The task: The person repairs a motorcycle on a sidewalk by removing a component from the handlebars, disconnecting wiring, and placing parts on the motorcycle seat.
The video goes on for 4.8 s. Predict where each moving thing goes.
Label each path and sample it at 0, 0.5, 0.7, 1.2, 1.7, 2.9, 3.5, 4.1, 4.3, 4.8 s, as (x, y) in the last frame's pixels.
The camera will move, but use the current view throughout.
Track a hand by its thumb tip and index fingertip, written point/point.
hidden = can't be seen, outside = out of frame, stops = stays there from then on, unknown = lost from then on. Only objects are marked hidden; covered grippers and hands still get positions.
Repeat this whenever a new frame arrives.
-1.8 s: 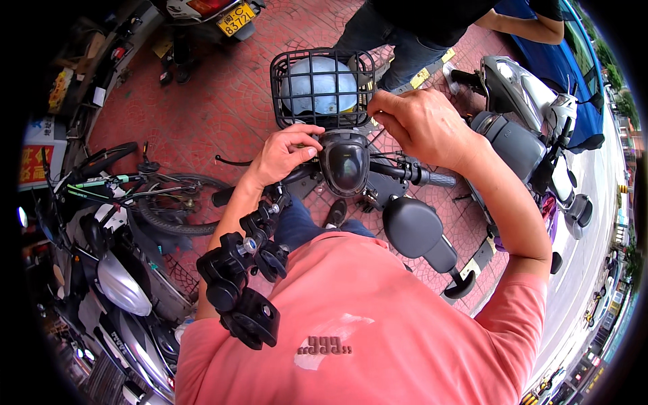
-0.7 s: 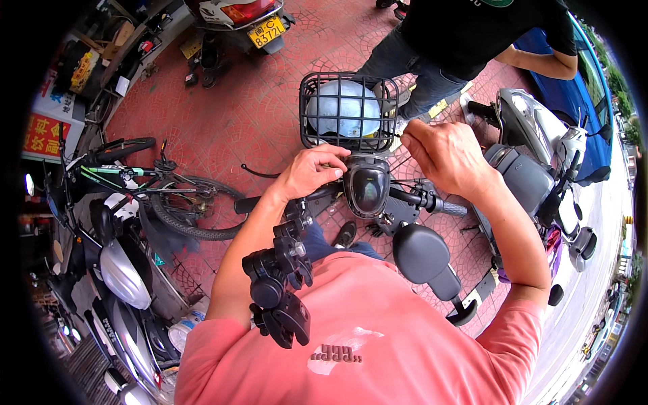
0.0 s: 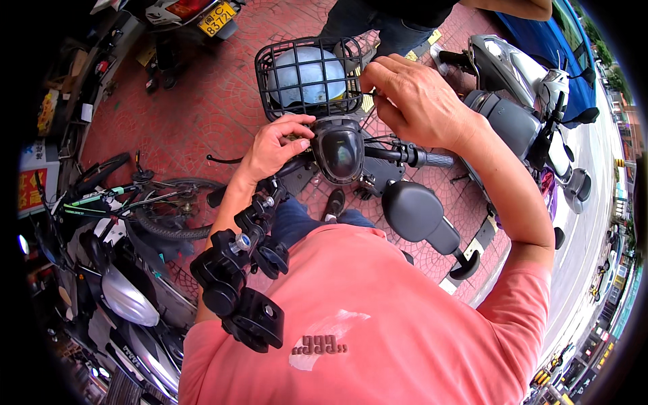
red-handled screwdriver: (369, 94) (361, 93) (370, 72) hidden hidden hidden (372, 116) (419, 148) (379, 152) (385, 207)
left hand: (305, 142)/(310, 135) (304, 142)/(309, 132) (303, 141)/(308, 131) (310, 130)/(315, 107) (350, 141)/(355, 129) (351, 136)/(352, 128) (352, 137)/(353, 131) (349, 137)/(351, 131) (349, 136)/(352, 130) (345, 147)/(358, 131)
right hand: (377, 97)/(378, 86) (383, 97)/(382, 87) (376, 105)/(378, 89) (374, 102)/(376, 91) (362, 97)/(370, 89) (362, 93)/(368, 87) (370, 101)/(364, 104) (425, 138)/(421, 134) (372, 166)/(381, 155) (314, 183)/(367, 155)

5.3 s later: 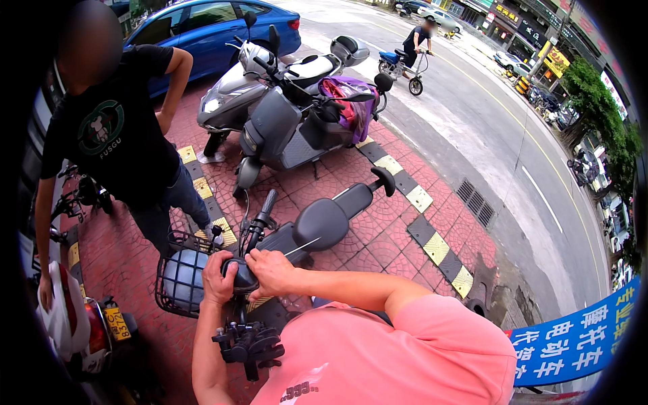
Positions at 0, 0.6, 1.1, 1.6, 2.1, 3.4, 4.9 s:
black dashboard display cover: (241, 275) (238, 275) (239, 274) (239, 274) (237, 275) (233, 265) (229, 266)
left hand: (234, 264)/(229, 256) (239, 272)/(230, 257) (235, 269)/(229, 259) (228, 260)/(229, 254) (216, 250)/(230, 254) (206, 256)/(214, 255) (242, 303)/(246, 285)
right hand: (255, 298)/(251, 258) (247, 296)/(253, 264) (246, 297)/(249, 261) (248, 294)/(247, 257) (246, 295)/(242, 253) (250, 280)/(229, 242) (249, 269)/(211, 251)

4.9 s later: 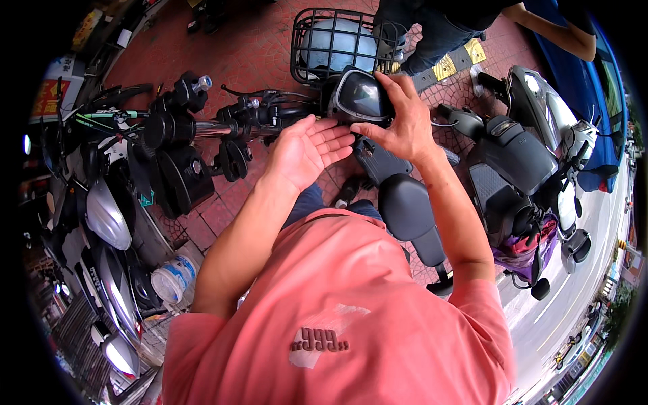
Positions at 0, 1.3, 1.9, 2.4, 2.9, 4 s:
black dashboard display cover: (361, 97) (342, 121) (350, 121) (347, 109) (346, 110) (340, 135)
left hand: (312, 114)/(337, 120) (313, 102)/(344, 92) (328, 101)/(342, 96) (321, 103)/(334, 101) (322, 103)/(337, 101) (319, 125)/(338, 126)
right hand: (359, 126)/(381, 73) (366, 135)/(356, 115) (378, 118)/(364, 100) (350, 123)/(346, 96) (351, 120)/(350, 97) (358, 129)/(343, 114)

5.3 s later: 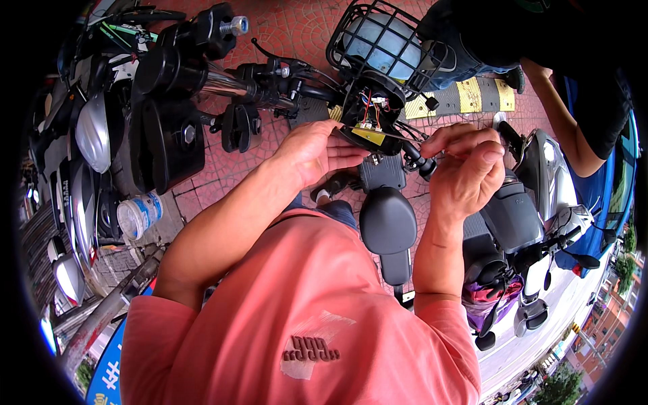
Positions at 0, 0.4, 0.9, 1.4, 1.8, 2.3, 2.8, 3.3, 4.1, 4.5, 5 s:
black dashboard display cover: (369, 138) (368, 139) (369, 138) (369, 139) (368, 136) (365, 137) (378, 122) (397, 98) (354, 121) stops
red-handled screwdriver: (425, 143) (425, 143) (425, 143) (424, 143) (415, 97) (403, 72) (473, 153) (446, 138) (390, 199) (409, 232) (383, 240)
small dark screw: hidden hidden hidden hidden hidden hidden (346, 136) (347, 132) (299, 160) (322, 154) hidden
left hand: (341, 121)/(355, 129) (339, 120)/(355, 129) (340, 121)/(355, 129) (340, 120)/(354, 129) (337, 119)/(352, 128) (337, 119)/(353, 128) (348, 108)/(363, 132) (348, 104)/(361, 124) (299, 148)/(307, 151) (322, 157)/(332, 151) (346, 162)/(347, 164)
right hand: (500, 155)/(454, 147) (499, 153)/(454, 147) (502, 153)/(456, 148) (498, 148)/(453, 147) (418, 50)/(415, 78) (390, 74)/(379, 87) (444, 110)/(434, 108) (408, 111)/(409, 108) (397, 178)/(370, 181) (423, 231)/(409, 220) (398, 235)/(382, 232)

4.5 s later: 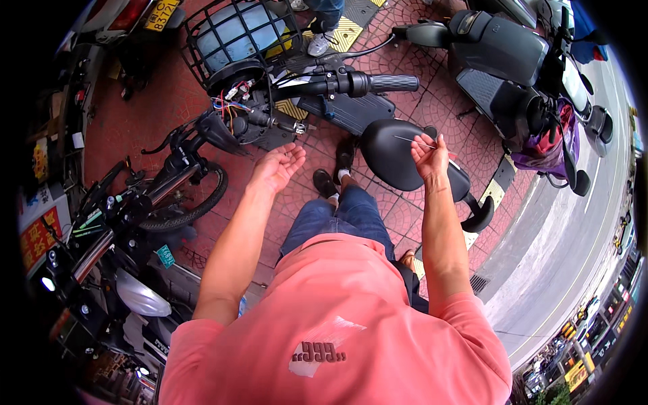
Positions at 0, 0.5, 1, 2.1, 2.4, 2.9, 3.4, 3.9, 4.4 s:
red-handled screwdriver: (427, 145) (411, 171) (412, 174) (412, 164) (415, 148) (417, 148) hidden hidden hidden
left hand: (289, 156)/(293, 144) (328, 133)/(331, 134) (328, 100)/(332, 103) (296, 173)/(294, 166) (263, 214)/(257, 208) (180, 221)/(181, 215) (169, 93)/(182, 87) (230, 74)/(242, 79) (233, 74)/(245, 77)
right hand: (438, 133)/(417, 134) (421, 156)/(404, 165) (421, 160)/(401, 168) (409, 161)/(404, 165) (413, 151)/(415, 157) (422, 139)/(426, 136) (306, 58)/(310, 48) (264, 65)/(274, 56) (243, 127)/(232, 115)

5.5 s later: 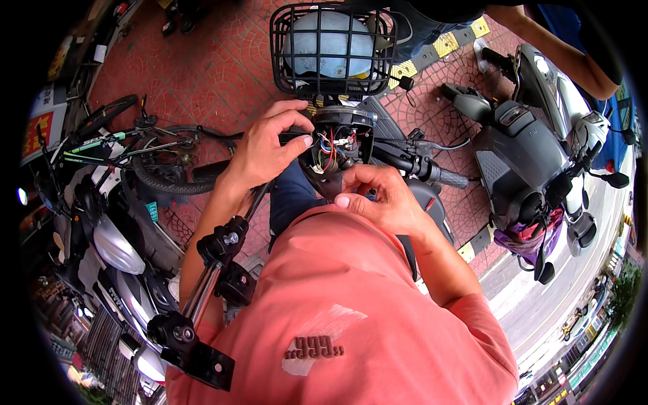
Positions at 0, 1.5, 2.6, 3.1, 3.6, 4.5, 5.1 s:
left hand: (308, 139)/(308, 126) (310, 163)/(315, 156) (316, 161)/(320, 152) (316, 158)/(320, 149) (315, 158)/(319, 149) (314, 157)/(318, 148) (312, 154)/(318, 146)
right hand: (340, 200)/(344, 192) (526, 385)/(542, 360) (408, 156)/(397, 143) (408, 126)/(387, 127) (415, 124)/(384, 126) (428, 117)/(400, 139) (409, 96)/(393, 120)

